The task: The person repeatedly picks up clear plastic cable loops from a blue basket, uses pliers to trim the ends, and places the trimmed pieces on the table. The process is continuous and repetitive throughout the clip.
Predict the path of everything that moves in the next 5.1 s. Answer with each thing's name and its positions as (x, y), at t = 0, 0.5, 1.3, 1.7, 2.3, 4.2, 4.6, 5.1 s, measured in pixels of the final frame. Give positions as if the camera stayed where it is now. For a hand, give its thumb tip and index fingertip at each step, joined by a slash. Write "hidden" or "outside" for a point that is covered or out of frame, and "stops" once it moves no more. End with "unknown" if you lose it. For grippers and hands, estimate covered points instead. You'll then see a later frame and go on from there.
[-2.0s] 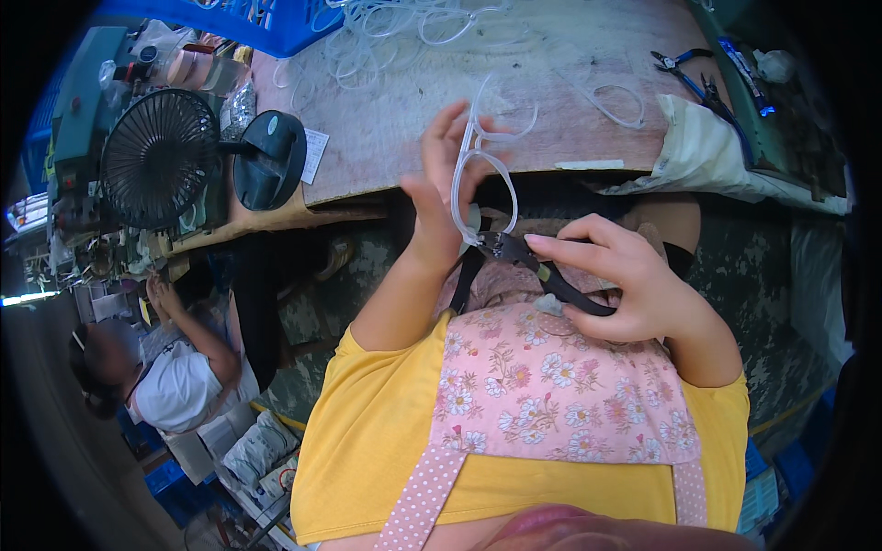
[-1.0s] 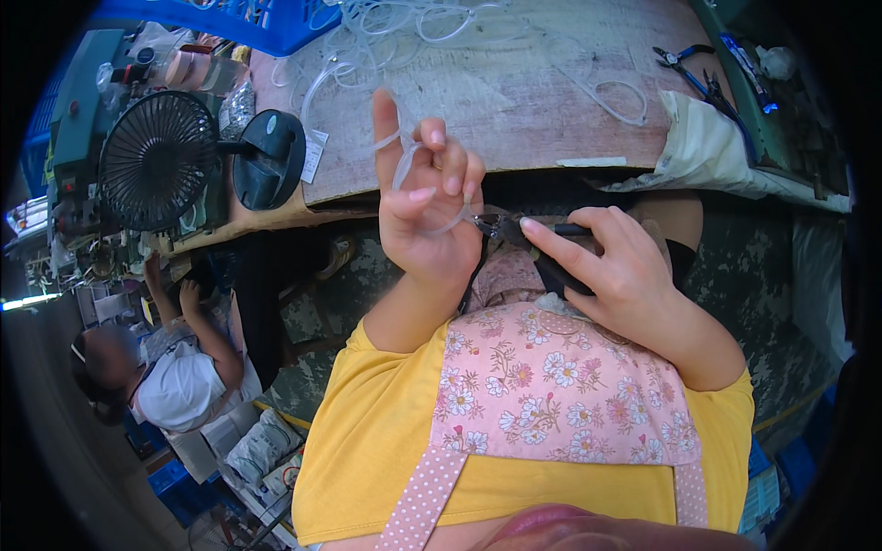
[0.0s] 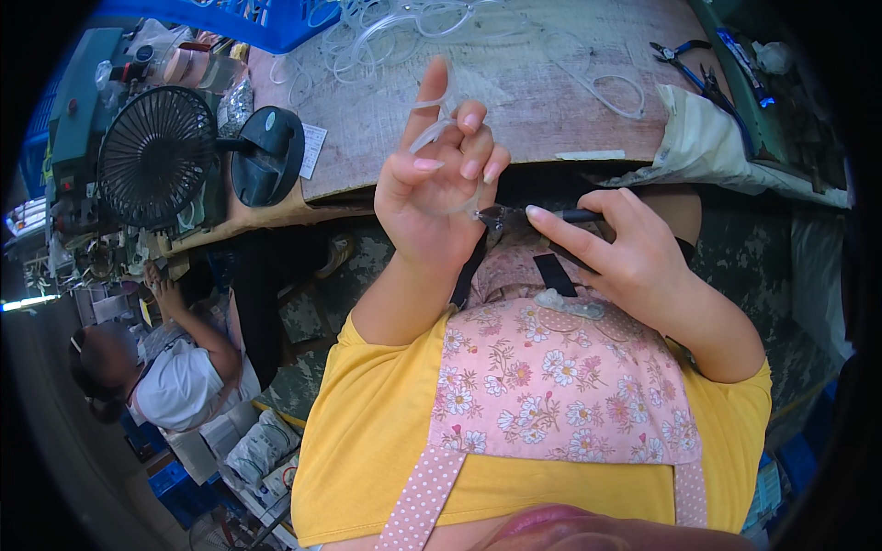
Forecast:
black-handled cutting pliers: (529, 225) (532, 229) (624, 238) (588, 193) (531, 220) (584, 275) (608, 198) (533, 225)
clear plastic eyeglass frame: (587, 77) (587, 77) (564, 93) (442, 104) (420, 119) hidden hidden hidden
clear plastic eyeglass frame: hidden hidden hidden hidden hidden outside (484, 64) (414, 128)
left hand: (411, 166)/(433, 60) (423, 160)/(452, 65) (531, 95)/(539, 75) (407, 122)/(432, 67) (373, 157)/(401, 89) (529, 36)/(526, 25) (527, 114)/(472, 37) (405, 166)/(402, 79)
right hand: (585, 255)/(535, 214) (577, 270)/(542, 221) (634, 321)/(610, 210) (579, 269)/(593, 152) (571, 271)/(534, 217) (608, 312)/(585, 255) (608, 271)/(605, 177) (573, 269)/(538, 217)

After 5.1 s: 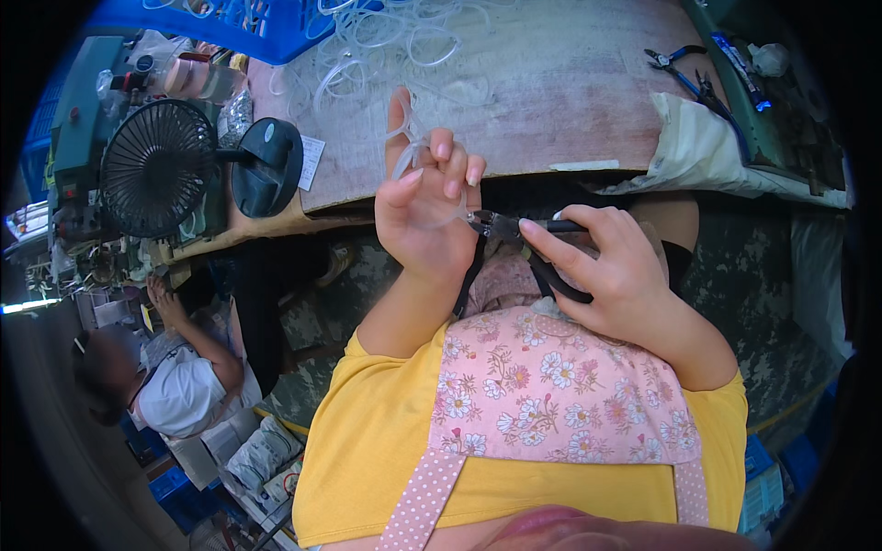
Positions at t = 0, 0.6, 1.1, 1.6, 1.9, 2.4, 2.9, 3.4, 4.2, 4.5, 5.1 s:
black-handled cutting pliers: (526, 237) (531, 233) (539, 246) (601, 224) (603, 230) (610, 173) (566, 209) (545, 222) (521, 234) (566, 208) (532, 261)
clear plastic eyeglass frame: (408, 143) (455, 132) (474, 137) (553, 226) hidden hidden hidden hidden hidden hidden hidden
clear plastic eyeglass frame: hidden hidden hidden hidden (416, 55) (445, 96) (529, 178) (408, 137) (411, 138) (431, 127) (486, 155)
left hand: (399, 182)/(396, 94) (431, 165)/(470, 88) (409, 150)/(486, 93) (534, 219)/(536, 177) (408, 49)/(422, 25) (442, 115)/(459, 100) (498, 182)/(436, 120) (422, 186)/(395, 96) (400, 198)/(405, 98) (412, 173)/(446, 88) (401, 201)/(431, 105)
right hand: (567, 280)/(530, 230) (579, 267)/(537, 232) (580, 289)/(539, 239) (610, 312)/(589, 194) (610, 309)/(593, 200) (620, 253)/(584, 165) (555, 275)/(550, 185) (567, 274)/(546, 200) (567, 271)/(519, 232) (575, 260)/(551, 197) (572, 305)/(529, 249)

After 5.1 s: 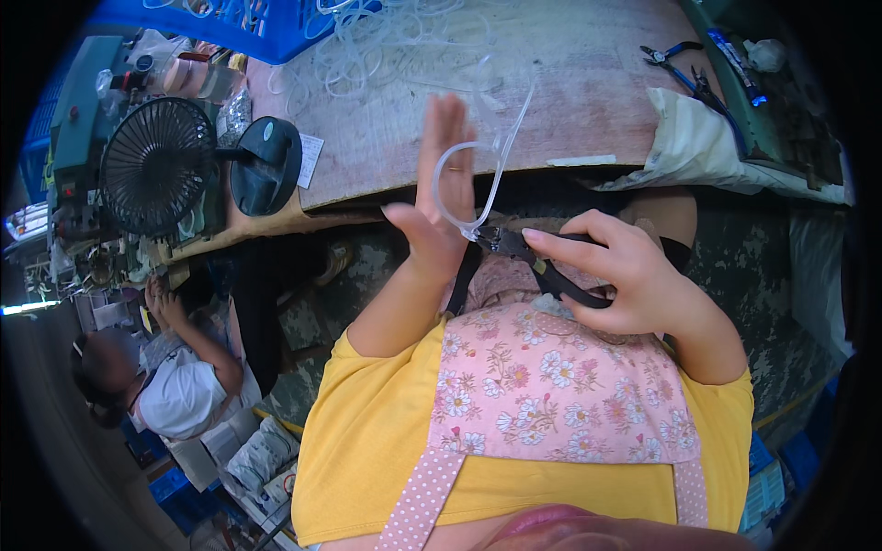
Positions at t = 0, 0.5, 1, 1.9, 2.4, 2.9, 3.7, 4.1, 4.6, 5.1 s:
black-handled cutting pliers: (532, 255) (525, 236) (526, 241) (554, 238) (574, 231) (573, 210) (528, 239) (571, 222) (530, 235) (530, 235)
clear plastic eyeglass frame: (485, 149) (394, 158) (399, 161) (474, 168) hidden hidden hidden hidden hidden hidden
clear plastic eyeglass frame: hidden hidden hidden hidden (399, 55) (405, 107) (468, 140) (488, 200) (405, 150) (426, 139)
left hand: (401, 194)/(430, 101) (326, 159)/(390, 77) (325, 159)/(397, 77) (439, 135)/(506, 115) (425, 85)/(416, 58) (406, 105)/(407, 99) (413, 129)/(479, 103) (513, 207)/(418, 144) (404, 180)/(378, 94) (414, 170)/(414, 77)
right hand: (572, 299)/(529, 242) (568, 276)/(538, 221) (572, 276)/(527, 238) (580, 273)/(546, 225) (586, 279)/(569, 214) (581, 267)/(567, 180) (568, 277)/(526, 234) (616, 325)/(550, 190) (566, 283)/(527, 228) (573, 279)/(532, 232)

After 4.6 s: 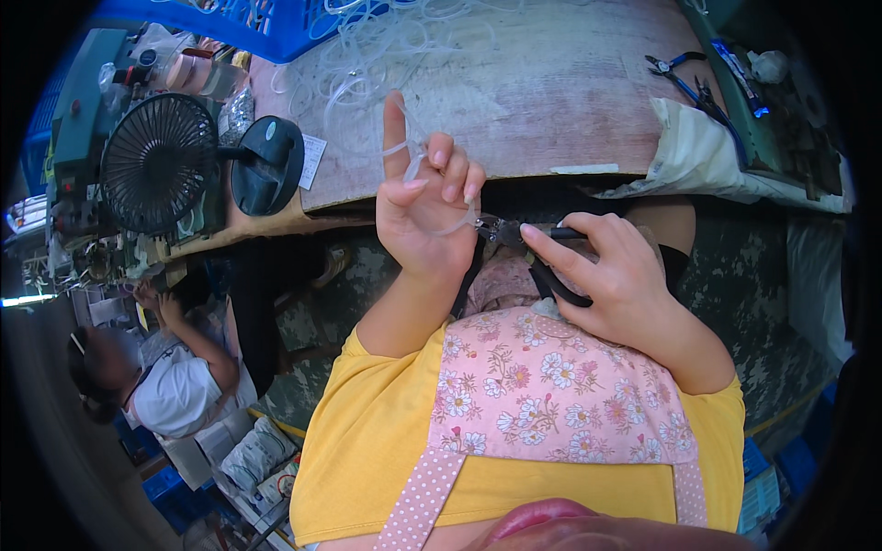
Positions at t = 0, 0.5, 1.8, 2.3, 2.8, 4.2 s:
black-handled cutting pliers: (532, 242) (533, 242) (563, 254) (584, 188) (584, 219) (518, 133)
clear plastic eyeglass frame: (411, 154) (432, 144) hidden hidden hidden hidden
clear plastic eyeglass frame: hidden hidden (370, 55) (344, 81) (326, 108) (457, 79)
left hand: (409, 185)/(384, 98) (420, 176)/(422, 82) (438, 66)/(429, 51) (342, 99)/(349, 90) (366, 124)/(326, 130) (438, 115)/(437, 69)
right hand: (566, 290)/(530, 235) (573, 286)/(535, 239) (580, 297)/(564, 238) (587, 250)/(584, 154) (591, 273)/(585, 182) (534, 152)/(520, 115)

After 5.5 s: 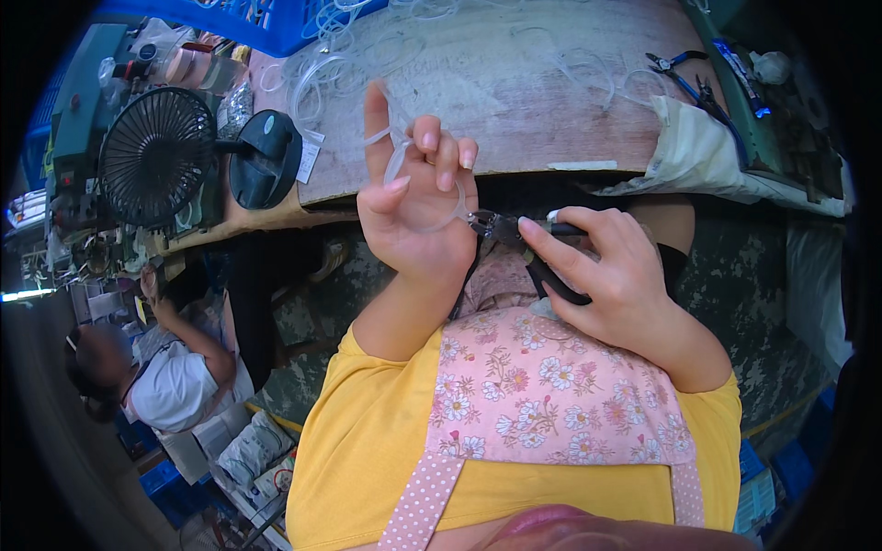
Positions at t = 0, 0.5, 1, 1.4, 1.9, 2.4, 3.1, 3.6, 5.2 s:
black-handled cutting pliers: (526, 237) (528, 228) (539, 246) (577, 218) (528, 242) (582, 243) (532, 225) (526, 245) (528, 227)
clear plastic eyeglass frame: (395, 145) (438, 121) (501, 139) (402, 148) (410, 145) hidden hidden hidden hidden
clear plastic eyeglass frame: (562, 58) (562, 58) (562, 58) (562, 58) (562, 58) (562, 60) (437, 121) (489, 134) (442, 126)
left hand: (382, 186)/(368, 84) (410, 154)/(451, 63) (410, 155)/(470, 88) (417, 160)/(396, 89) (415, 156)/(418, 80) (546, 94)/(540, 60) (374, 115)/(423, 81) (407, 119)/(499, 99) (410, 162)/(437, 75)
right hand: (561, 284)/(526, 230) (573, 262)/(533, 225) (577, 290)/(540, 234) (570, 286)/(561, 193) (561, 282)/(521, 236) (585, 300)/(584, 215) (559, 277)/(530, 216) (565, 278)/(524, 235) (574, 260)/(532, 221)

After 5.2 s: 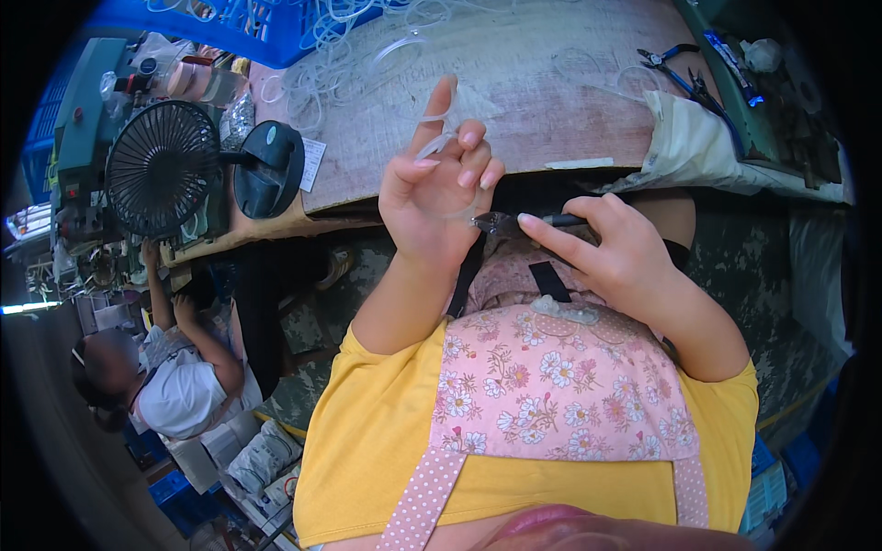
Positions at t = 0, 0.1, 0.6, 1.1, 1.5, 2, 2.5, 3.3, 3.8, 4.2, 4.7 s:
black-handled cutting pliers: (528, 226) (562, 212) (554, 283) (612, 238) (547, 225) (534, 234) (537, 244) (554, 230) (541, 244) (556, 276) (536, 240)
clear plastic eyeglass frame: (606, 76) (606, 76) (606, 76) (550, 79) (422, 125) (409, 142) (424, 142) (472, 123) (516, 159) (471, 215) (414, 155)
left hand: (409, 166)/(433, 82) (417, 160)/(447, 83) (571, 151)/(579, 115) (539, 91)/(538, 71) (322, 123)/(425, 51) (296, 162)/(402, 58) (316, 137)/(438, 53) (391, 67)/(535, 58) (482, 89)/(572, 118) (512, 199)/(415, 155) (364, 127)/(424, 71)
right hand: (575, 257)/(530, 220) (579, 256)/(546, 204) (569, 317)/(548, 269) (603, 299)/(612, 219) (569, 274)/(546, 213) (570, 275)/(535, 228) (575, 285)/(540, 238) (597, 270)/(558, 219) (584, 270)/(536, 243) (603, 331)/(517, 254) (565, 279)/(526, 231)

